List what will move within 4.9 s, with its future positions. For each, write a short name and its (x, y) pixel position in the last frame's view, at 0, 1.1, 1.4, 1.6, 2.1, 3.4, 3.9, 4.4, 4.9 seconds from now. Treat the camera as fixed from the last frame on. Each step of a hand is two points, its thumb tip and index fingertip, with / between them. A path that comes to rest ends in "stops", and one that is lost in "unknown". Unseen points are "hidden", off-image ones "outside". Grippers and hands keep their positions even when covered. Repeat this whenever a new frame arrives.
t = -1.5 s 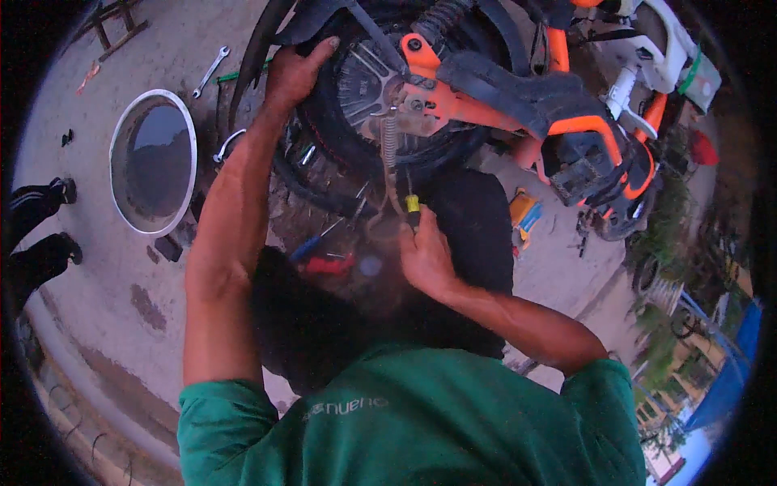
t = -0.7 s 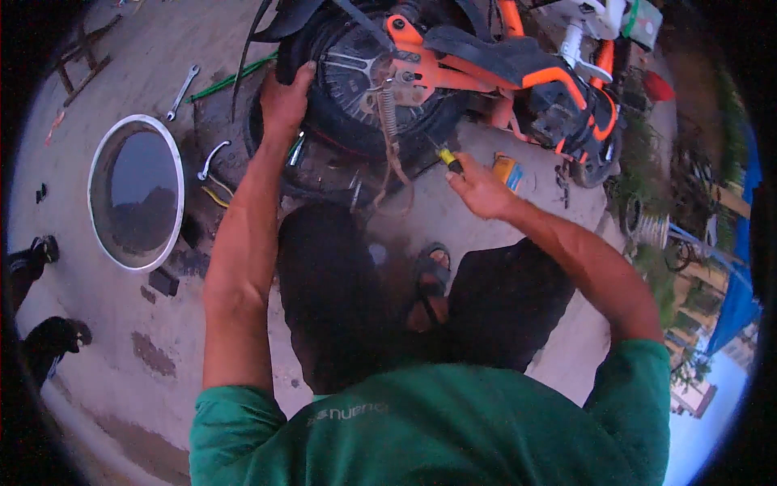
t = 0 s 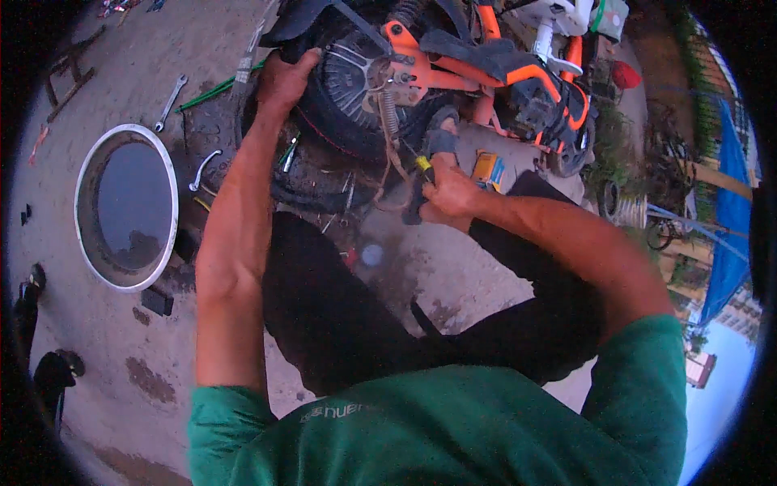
yellow and black screwdriver: (425, 166) (425, 175) (421, 158) (423, 154) (465, 140) (423, 128) (426, 132) (429, 126) (421, 123)
left hand: (317, 51)/(292, 46) (321, 43)/(302, 49) (320, 36)/(304, 29) (319, 36)/(304, 28) (330, 31)/(322, 30) (327, 28)/(308, 36) (326, 30)/(308, 31) (327, 29)/(304, 43) (330, 22)/(307, 42)
right hand: (422, 184)/(431, 170) (425, 191)/(421, 186) (421, 167)/(424, 177) (429, 165)/(438, 178) (478, 149)/(475, 142) (412, 138)/(410, 125) (423, 141)/(426, 131) (422, 132)/(431, 122) (411, 131)/(410, 120)

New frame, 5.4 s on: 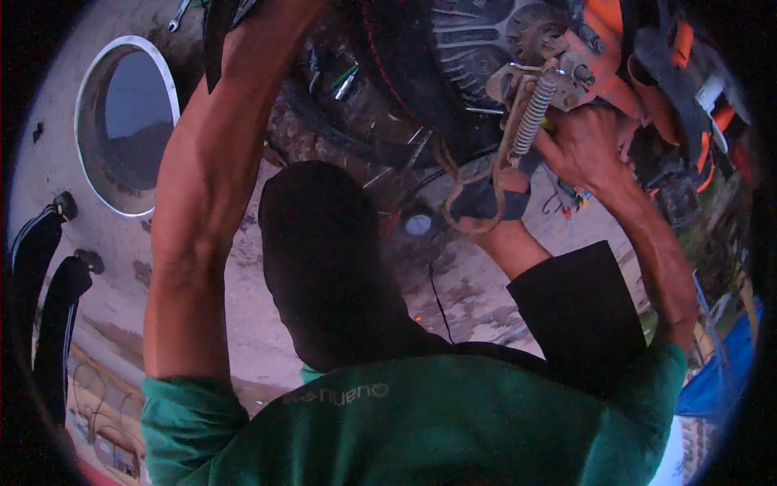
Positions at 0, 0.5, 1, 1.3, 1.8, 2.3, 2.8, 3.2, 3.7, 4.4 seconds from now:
yellow and black screwdriver: (545, 123) (541, 137) (565, 145) (558, 158) (539, 191) (514, 206) (502, 184) (506, 184) (534, 298) (519, 17)
scooter rear wheel with black tire: (516, 34) (519, 38) (516, 34) (516, 35) (517, 32) (523, 29) (521, 28) (527, 27) (516, 24) (505, 14)
left hand: outside outside outside outside outside outside outside outside outside (407, 3)/outside
right hand: (528, 129)/(534, 104) (543, 142)/(563, 128) (588, 146)/(580, 165) (581, 185)/(579, 195) (531, 213)/(545, 188) (498, 230)/(524, 195) (489, 206)/(509, 187) (489, 197)/(507, 187) (536, 291)/(536, 274) (525, 33)/outside

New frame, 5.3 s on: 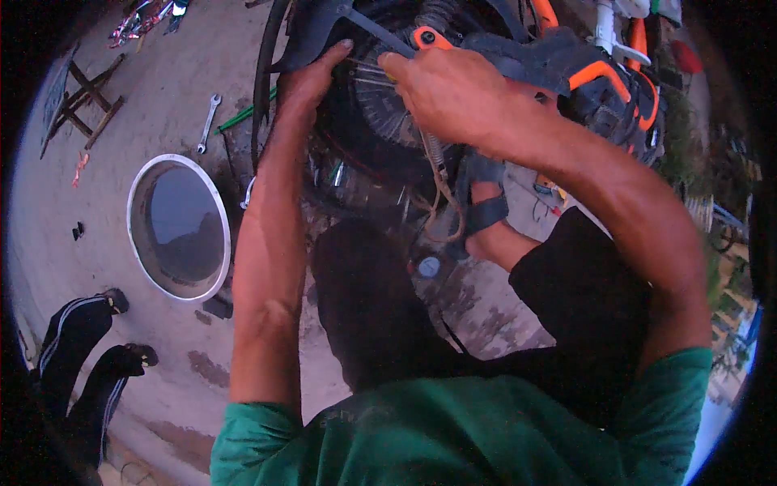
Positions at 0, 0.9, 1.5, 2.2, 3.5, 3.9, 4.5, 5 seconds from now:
yellow and black screwdriver: (384, 70) (495, 147) (483, 143) (482, 150) (479, 149) (464, 151) (471, 157) (493, 141)
right hand: (409, 88)/(398, 71) (499, 150)/(506, 145) (477, 157)/(482, 141) (478, 157)/(481, 143) (472, 154)/(469, 138) (468, 154)/(450, 137) (463, 167)/(459, 147) (502, 141)/(504, 134)

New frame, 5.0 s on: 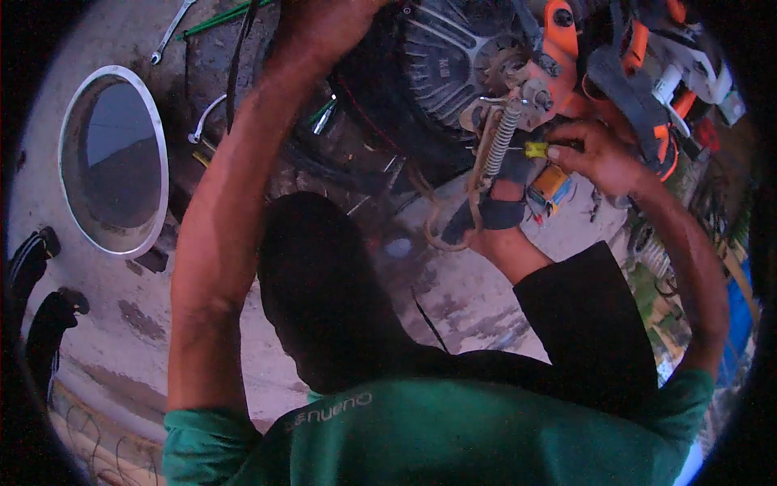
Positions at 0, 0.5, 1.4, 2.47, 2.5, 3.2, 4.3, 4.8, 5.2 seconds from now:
yellow and black screwdriver: (535, 149) (518, 176) (481, 201) (463, 211) (464, 211) (537, 145) (524, 139) (517, 139) (514, 138)
scooter rear wheel with black tire: (486, 66) (481, 61) (481, 55) (475, 52) (466, 49) (477, 60) (482, 64) (491, 68) (487, 63)
left hand: outside outside (379, 29)/(324, 12) (373, 42)/(326, 21) (368, 41)/(320, 23) (368, 20)/(326, 8) (377, 8)/outside (379, 5)/(332, 11) outside/(343, 3)
right hand: (550, 158)/(548, 146) (530, 203)/(530, 178) (467, 215)/(482, 202) (447, 225)/(454, 216) (455, 229)/(461, 221) (528, 155)/(544, 140) (511, 142)/(523, 129) (514, 140)/(521, 122) (502, 141)/(506, 125)

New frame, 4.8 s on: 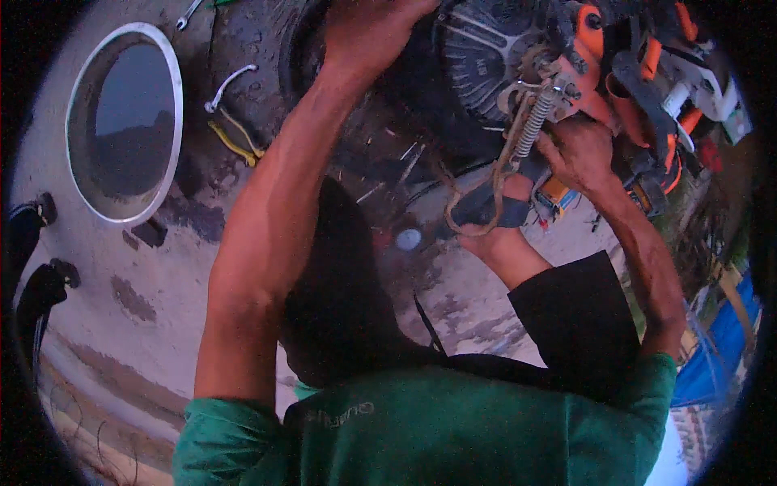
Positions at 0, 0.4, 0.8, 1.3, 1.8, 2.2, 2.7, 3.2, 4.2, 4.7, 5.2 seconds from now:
yellow and black screwdriver: (538, 135) (534, 133) (532, 140) (525, 133) (521, 140) (580, 182) hidden hidden (465, 247) stops
metal tire lever: (539, 208) (539, 208) (539, 208) (539, 208) (539, 208) (539, 208) (539, 208) (535, 186) (564, 155) (547, 139) (535, 134)
scooter rear wheel with black tire: (520, 63) (517, 58) (514, 58) (513, 58) (512, 57) (505, 54) (504, 53) (502, 53) (518, 56) stops
right hand: (534, 135)/(540, 121) (523, 135)/(526, 122) (523, 140)/(535, 133) (515, 137)/(517, 120) (522, 152)/(532, 142) (572, 194)/(575, 175) (534, 218)/(533, 204) (542, 214)/(538, 204) (580, 174)/(578, 164) (572, 143)/(573, 140) (560, 137)/(564, 141)

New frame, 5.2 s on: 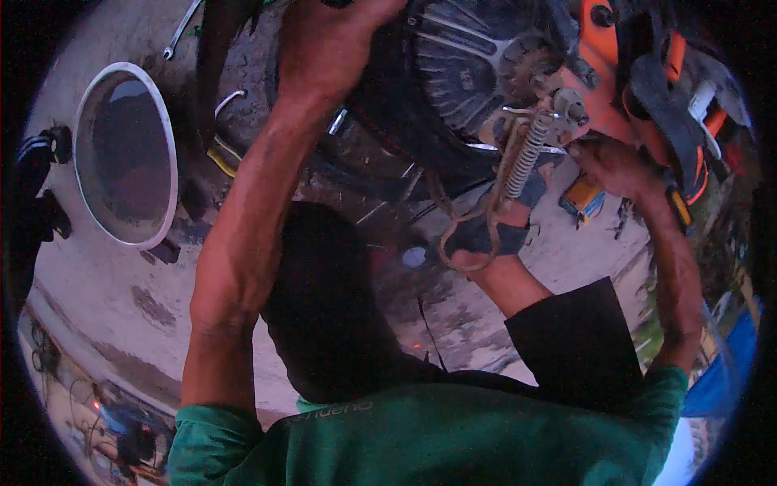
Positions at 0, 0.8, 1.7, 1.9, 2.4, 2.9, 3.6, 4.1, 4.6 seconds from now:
metal tire lever: (543, 149) (543, 144) (535, 148) (538, 149) (539, 151) (545, 160) (579, 180) (580, 203) (580, 206)
left hand: outside outside outside outside outside (380, 6)/outside (394, 39)/(338, 12) (392, 36)/(336, 12) (390, 39)/(333, 16)
right hand: (573, 149)/(579, 151) (569, 139)/(573, 124) (564, 136)/(573, 133) (570, 142)/(584, 148) (558, 147)/(577, 147) (574, 167)/(592, 161) (609, 201)/(623, 198) (594, 237)/(615, 218) (599, 248)/(617, 223)

